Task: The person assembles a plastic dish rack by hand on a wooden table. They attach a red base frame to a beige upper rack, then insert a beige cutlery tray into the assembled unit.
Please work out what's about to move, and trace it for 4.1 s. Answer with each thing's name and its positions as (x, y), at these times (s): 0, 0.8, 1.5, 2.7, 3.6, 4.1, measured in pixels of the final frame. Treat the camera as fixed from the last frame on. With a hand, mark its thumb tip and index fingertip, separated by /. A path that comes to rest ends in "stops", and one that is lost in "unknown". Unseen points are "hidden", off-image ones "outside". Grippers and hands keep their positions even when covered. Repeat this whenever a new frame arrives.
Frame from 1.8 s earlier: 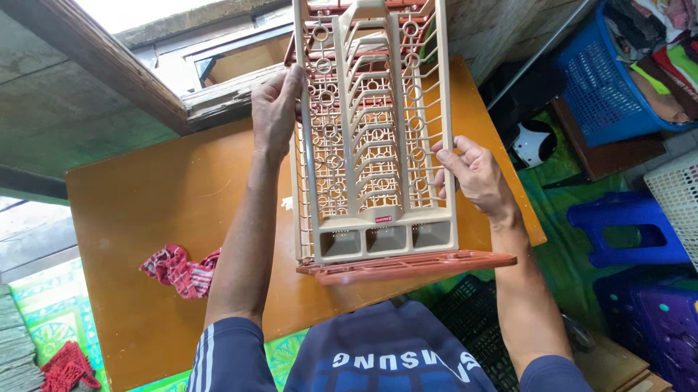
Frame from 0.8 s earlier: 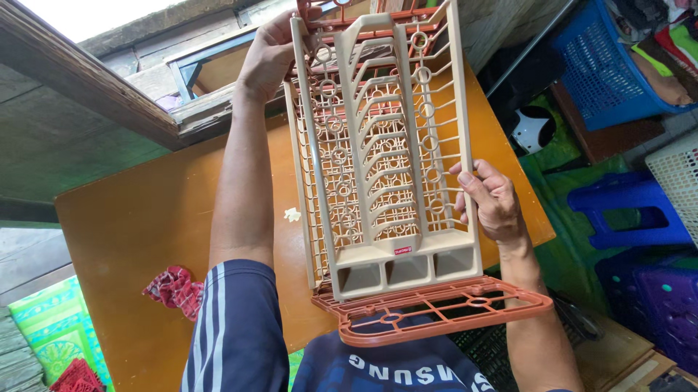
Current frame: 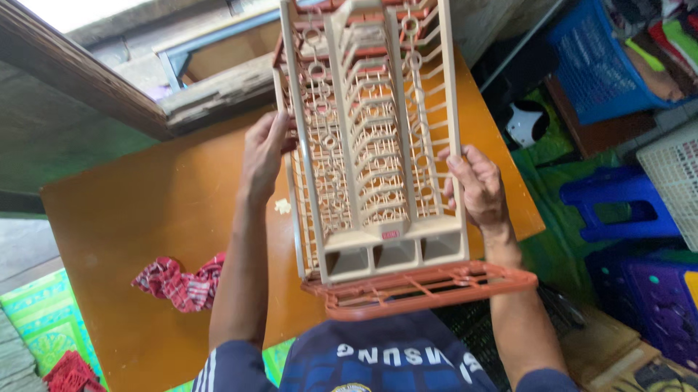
beige dish tray with cutlery compartments: (373, 142) (368, 158) (375, 169) (369, 164) (376, 192) (374, 193)
dish rack with red side frames: (414, 290) (400, 277) (399, 276) (396, 292) (402, 309) (401, 304)
left hand: (285, 114)/(299, 120) (318, 274)/(313, 226) (329, 267)/(323, 247) (351, 295)/(356, 279) (353, 321)/(358, 302) (351, 320)/(355, 299)
right hand: (453, 159)/(441, 159) (445, 158)/(436, 159) (452, 182)/(446, 166) (444, 172)/(441, 162) (454, 169)/(447, 157) (453, 172)/(446, 161)

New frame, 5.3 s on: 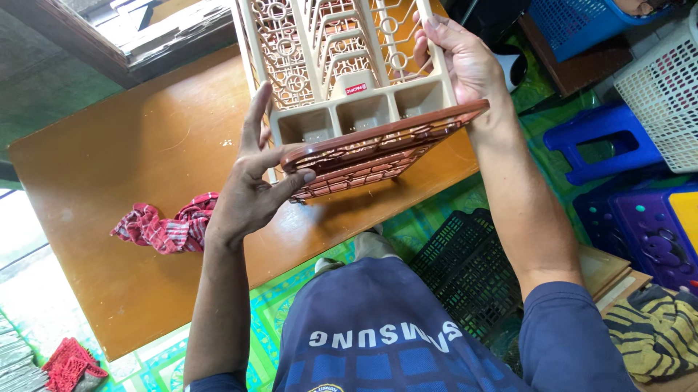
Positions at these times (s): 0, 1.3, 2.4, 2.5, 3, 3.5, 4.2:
beige dish tray with cutlery compartments: (344, 46) (347, 40) (352, 40) (349, 43) (355, 39) stops
left hand: (314, 180)/(316, 149) (300, 175)/(303, 149) (286, 110)/(256, 50) (287, 110)/(257, 50) (293, 103)/(265, 45) (295, 102)/(265, 45) (260, 39)/(256, 15)
right hand: (433, 21)/(421, 18) (439, 11)/(425, 7) (448, 20)/(434, 13) (450, 20)/(436, 13) (452, 17)/(437, 13) (455, 20)/(441, 14) (455, 19)/(443, 13)

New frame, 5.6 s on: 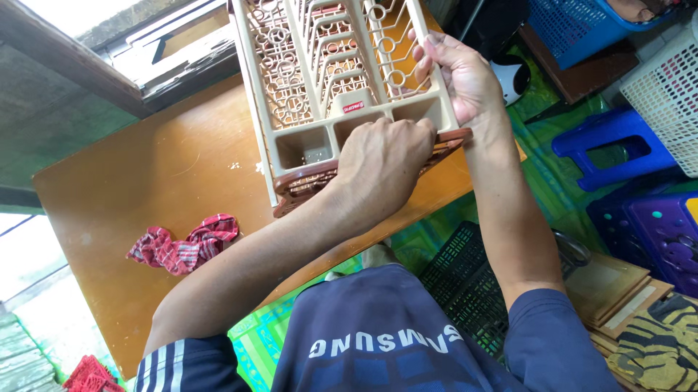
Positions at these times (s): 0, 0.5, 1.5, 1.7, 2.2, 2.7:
beige dish tray with cutlery compartments: (338, 63) (338, 67) (338, 72) (339, 73) (321, 70) (312, 75)
dish rack with red side frames: (333, 183) (371, 174) (366, 176) (367, 173) (346, 187) (327, 183)
left hand: (410, 151)/(410, 148) (418, 149)/(408, 145) (415, 151)/(404, 148) (419, 157)/(403, 148) (390, 148)/(381, 144) (369, 146)/(361, 143)
right hand: (432, 38)/(417, 36) (433, 36)/(419, 35) (464, 101)/(426, 75) (441, 155)/(436, 116) (415, 162)/(413, 105) (388, 165)/(387, 109)

